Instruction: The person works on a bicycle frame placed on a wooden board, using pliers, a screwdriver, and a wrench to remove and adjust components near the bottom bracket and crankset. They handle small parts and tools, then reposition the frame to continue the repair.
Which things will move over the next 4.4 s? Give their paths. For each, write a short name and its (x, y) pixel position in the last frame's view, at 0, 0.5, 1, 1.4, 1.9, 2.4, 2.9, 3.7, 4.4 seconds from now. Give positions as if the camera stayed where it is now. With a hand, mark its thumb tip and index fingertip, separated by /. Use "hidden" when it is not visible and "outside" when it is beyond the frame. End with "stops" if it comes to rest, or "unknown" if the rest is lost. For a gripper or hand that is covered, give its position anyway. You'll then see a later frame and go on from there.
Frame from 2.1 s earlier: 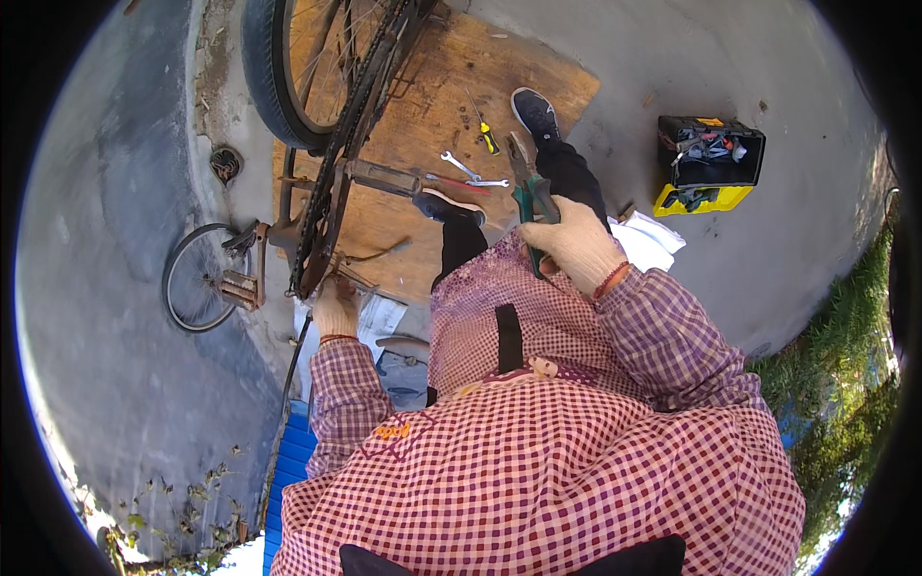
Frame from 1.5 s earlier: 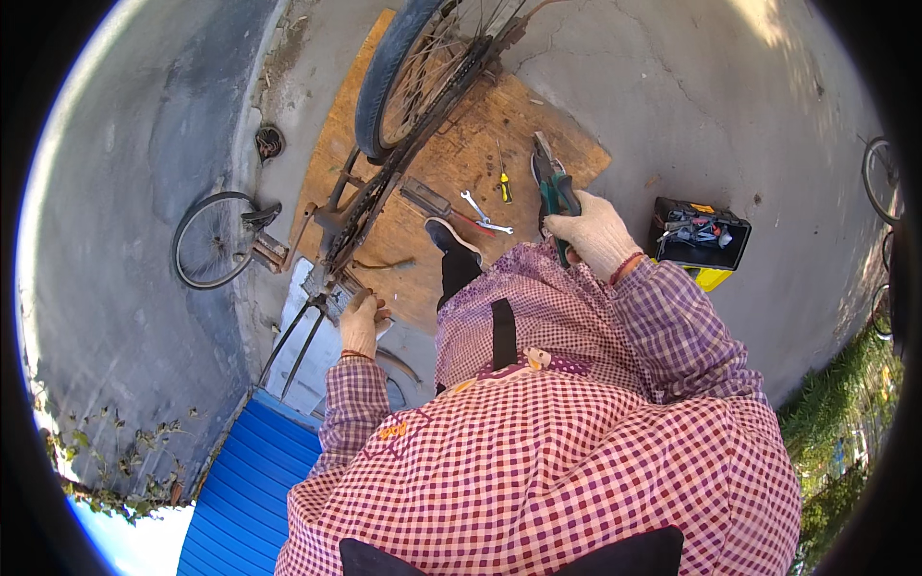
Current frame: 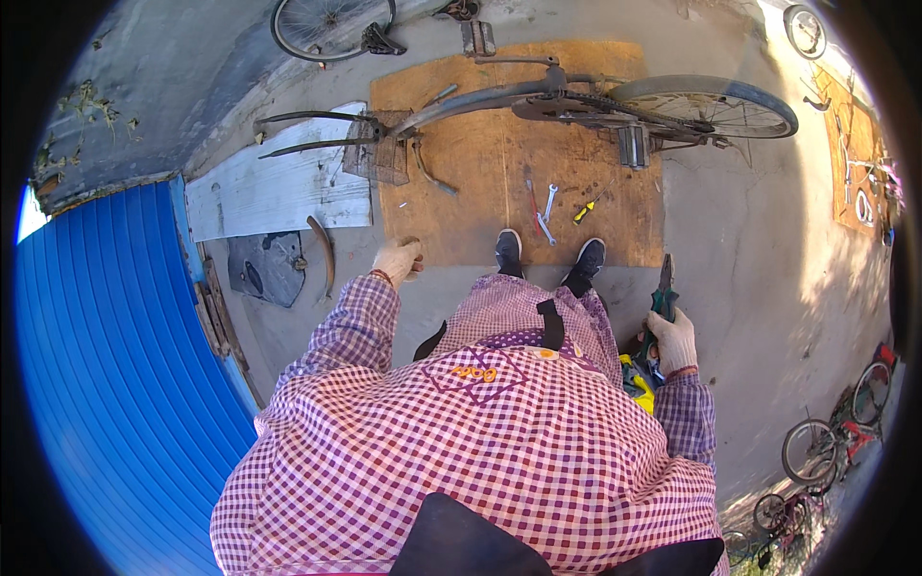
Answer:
green-handled pliers: (664, 295) (707, 294) (755, 318) (739, 317) (709, 322) (676, 315) (692, 313) (722, 324) (763, 308)
bicycle pedal and crank: (478, 39) (478, 39) (478, 39) (478, 39) (526, 77) (507, 107) (480, 102) (677, 53) (677, 53)
left hand: (418, 245)/(419, 243) (447, 241)/(439, 248) (583, 226)/(571, 234) (552, 196)/(538, 198) (531, 107)/(511, 88) (502, 147)/(493, 123) (488, 139)/(484, 115) (469, 231)/(461, 221) (553, 222)/(542, 221)
right hand: (653, 312)/(652, 313) (695, 311)/(693, 313) (746, 329)/(744, 333) (730, 329)/(728, 333) (696, 334)/(694, 337) (666, 329)/(666, 331) (682, 326)/(681, 327) (709, 334)/(708, 333) (755, 318)/(753, 324)

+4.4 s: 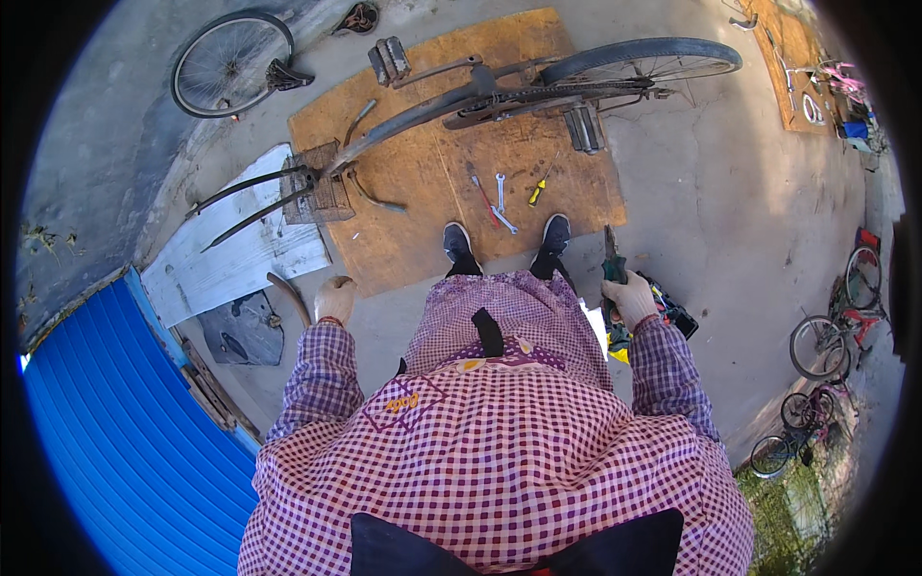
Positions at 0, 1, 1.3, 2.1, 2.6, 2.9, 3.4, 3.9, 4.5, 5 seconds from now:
green-handled pliers: (612, 265) (618, 263) (589, 260) (475, 242) (598, 221) (637, 194) (635, 58) (586, 49) (576, 48) (574, 54)
yellow and black screwdriver: (539, 189) (539, 189) (539, 189) (539, 189) (539, 189) (539, 189) (539, 189) (539, 14) (540, 37) (514, 72)
left hand: (350, 283)/(349, 282) (394, 252)/(390, 246) (390, 238)/(386, 232) (477, 263)/(469, 251) (455, 173)/(446, 165) (446, 66)/(425, 56) outside (554, 19)/(542, 14) (559, 32)/(552, 31) (551, 32)/(547, 29)
right hand: (603, 281)/(607, 286) (607, 275)/(608, 278) (579, 273)/(581, 275) (470, 275)/(483, 264) (580, 236)/(582, 242) (616, 225)/(619, 234) (626, 73)/(620, 80) (581, 53)/(579, 56) (572, 51)/(571, 53) (570, 56)/(569, 59)

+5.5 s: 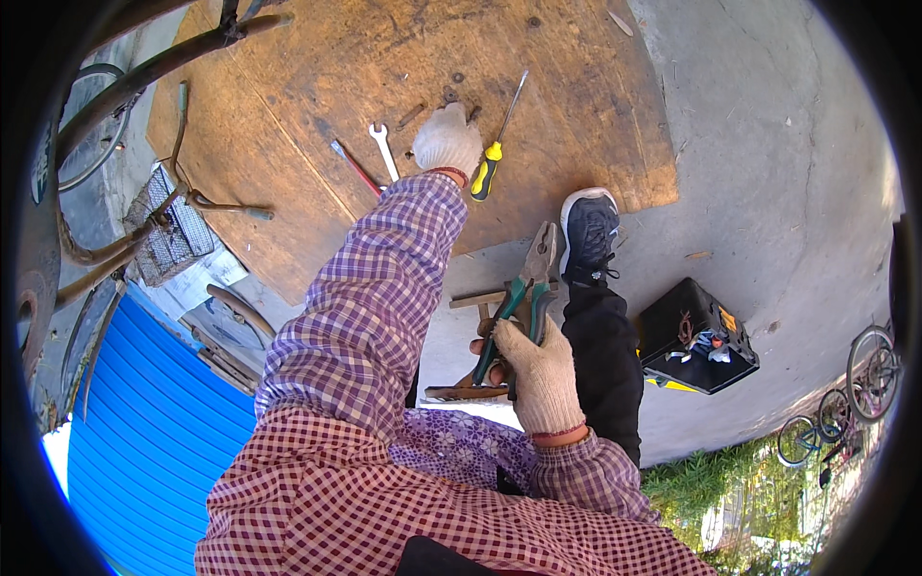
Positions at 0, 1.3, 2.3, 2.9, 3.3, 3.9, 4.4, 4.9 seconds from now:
green-handled pliers: (527, 292) (554, 364) (371, 311) (267, 494) hidden hidden hidden hidden
short rusty metal pin: (411, 115) (464, 135) (326, 139) (356, 259) stops
left hand: (472, 127)/(460, 120) (465, 146)/(457, 130) (306, 158)/(299, 153) (298, 418)/(299, 396) (170, 517)/(166, 496) outside (128, 533)/(128, 516) (82, 457)/(88, 462)
right hand: (498, 323)/(500, 320) (524, 392)/(522, 384) (347, 336)/(354, 334) (255, 510)/(266, 497) unknown

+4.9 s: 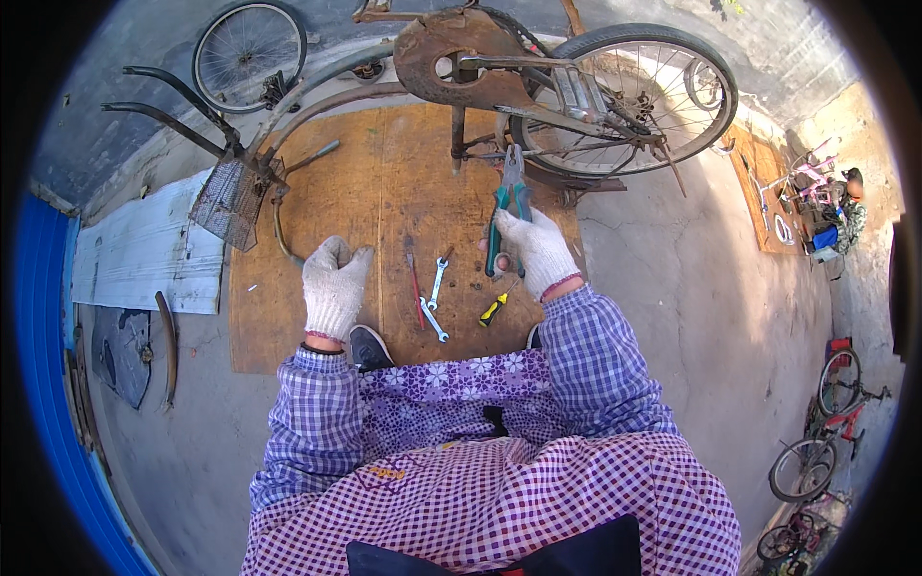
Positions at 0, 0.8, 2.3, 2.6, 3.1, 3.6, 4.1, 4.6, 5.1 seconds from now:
green-handled pliers: (510, 194) (522, 202) (457, 341) (468, 330) (497, 302) (504, 296) (508, 294) (522, 296) (496, 319)
small dark metal nut: (427, 237) (427, 237) (427, 237) (427, 237) (427, 237) (427, 237) (427, 237) (427, 237) (450, 234)
left hand: (366, 250)/(344, 272) (358, 259)/(338, 281) (376, 255)/(363, 268) (398, 257)/(378, 269) (404, 309)/(387, 322) (407, 329)/(386, 348) (409, 333)/(387, 350) (411, 337)/(391, 354) (431, 350)/(403, 363)
right hand: (501, 212)/(497, 215) (516, 216)/(511, 222) (458, 343)/(464, 348) (466, 330)/(471, 331) (497, 290)/(498, 294) (508, 278)/(507, 281) (513, 280)/(511, 284) (536, 274)/(553, 275) (564, 241)/(578, 238)

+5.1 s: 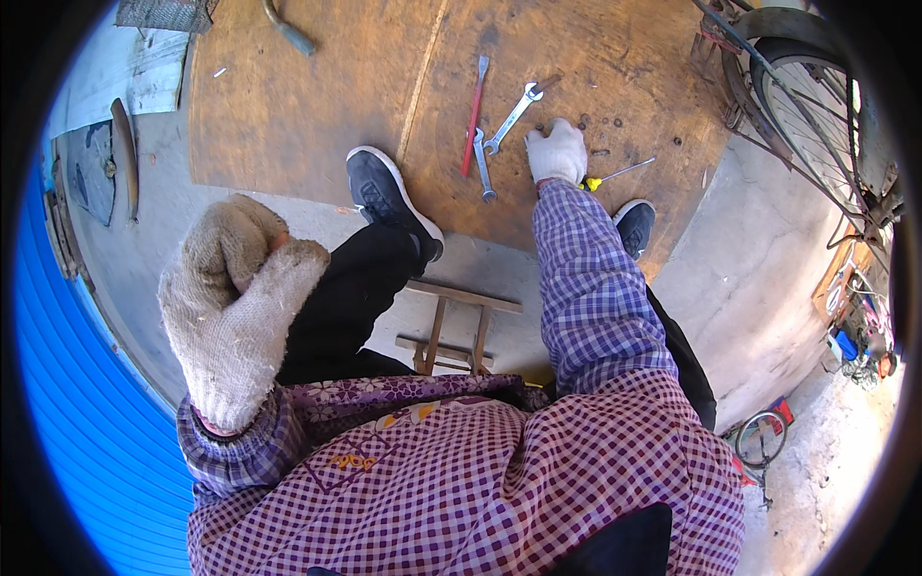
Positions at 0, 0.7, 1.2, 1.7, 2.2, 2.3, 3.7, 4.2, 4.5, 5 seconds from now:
green-handled pliers: (461, 202) (390, 248) stops
small dark metal nut: (495, 136) (512, 91) (319, 119) (313, 141) (297, 159) (294, 161) (295, 173) (282, 183) (267, 185) (340, 162)
left hand: (311, 258)/(249, 286) (302, 229)/(232, 261) (341, 159)/(318, 141) (337, 171)/(322, 151) (318, 178)/(309, 155) (316, 177)/(310, 152) (316, 187)/(310, 164) (306, 193)/(300, 172) (290, 202)/(283, 175) (344, 180)/(332, 158)
right hand: (533, 132)/(551, 130) (522, 98)/(509, 99) (385, 109)/(353, 113) (357, 146)/(339, 127) (343, 172)/(331, 142) (338, 177)/(329, 139) (321, 192)/(325, 150) (333, 187)/(329, 158) (330, 167)/(314, 155) (385, 143)/(358, 145)

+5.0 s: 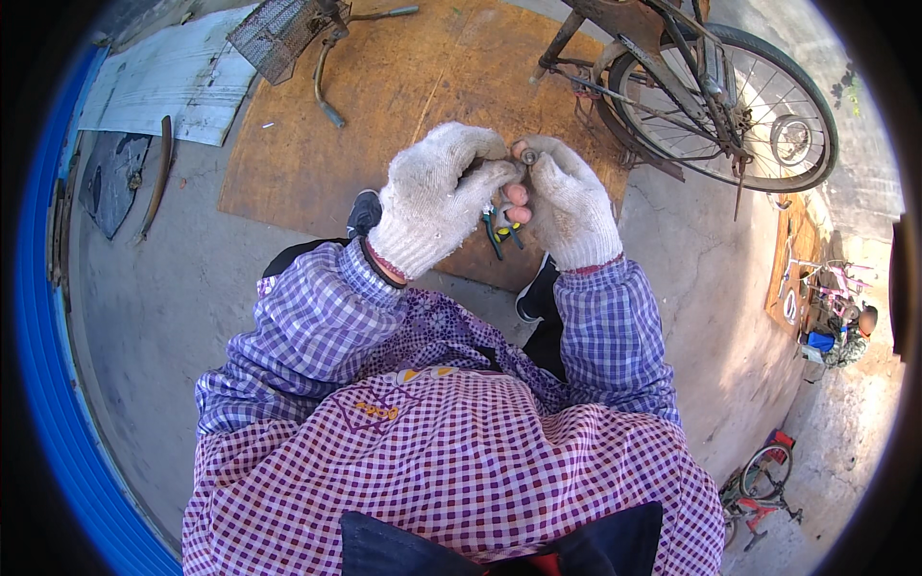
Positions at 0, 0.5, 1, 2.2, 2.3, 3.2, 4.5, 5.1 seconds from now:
small dark metal nut: (527, 157) (436, 162) (440, 154) (520, 153) (531, 136) (520, 161) (477, 158) hidden
left hand: (504, 169)/(497, 149) (403, 183)/(411, 140) (405, 183)/(419, 132) (492, 158)/(482, 122) (431, 109)/(418, 83) (545, 364)/(490, 351) (438, 170)/(422, 185) (406, 64)/(395, 61)
right hand: (539, 154)/(512, 147) (447, 139)/(424, 153) (453, 134)/(421, 155) (538, 151)/(507, 147) (546, 140)/(519, 134) (529, 162)/(521, 153) (481, 155)/(479, 155) (396, 69)/(395, 71)

